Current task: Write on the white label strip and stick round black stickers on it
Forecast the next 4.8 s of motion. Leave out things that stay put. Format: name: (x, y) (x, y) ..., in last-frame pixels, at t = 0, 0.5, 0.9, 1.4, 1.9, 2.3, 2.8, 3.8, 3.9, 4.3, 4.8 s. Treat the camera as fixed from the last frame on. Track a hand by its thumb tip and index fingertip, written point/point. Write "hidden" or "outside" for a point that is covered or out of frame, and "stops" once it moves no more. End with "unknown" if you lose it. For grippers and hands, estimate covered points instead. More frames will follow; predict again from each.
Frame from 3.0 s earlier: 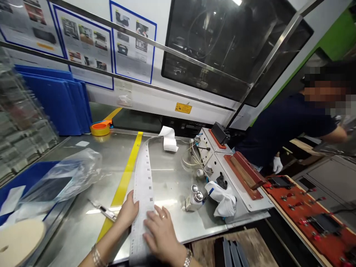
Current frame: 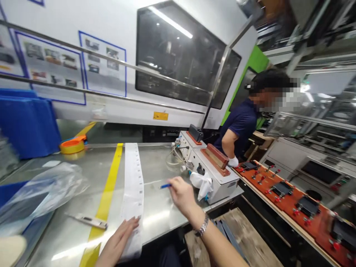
blue marker pen: (171, 185) (135, 205) (132, 204) (140, 232) (139, 236) (142, 234) (159, 211) (163, 217) (163, 221) (161, 230) (159, 230)
blue pen cap: (165, 186) (127, 221) (122, 222) (111, 222) outside outside hidden hidden hidden hidden hidden
left hand: (133, 226)/(140, 224) (129, 221)/(137, 225) (127, 223)/(134, 226) (113, 223)/(122, 228) outside outside/(61, 246) (136, 224)/(136, 209) (130, 242)/(141, 229) stops
right hand: (172, 186)/(168, 183) (138, 205)/(137, 196) (127, 193)/(133, 200) (136, 229)/(131, 223) (134, 236)/(129, 228) (140, 229)/(132, 222) (152, 206)/(147, 203) (153, 214)/(152, 214) (152, 218)/(151, 218) (149, 225)/(149, 224) (148, 226)/(148, 226)

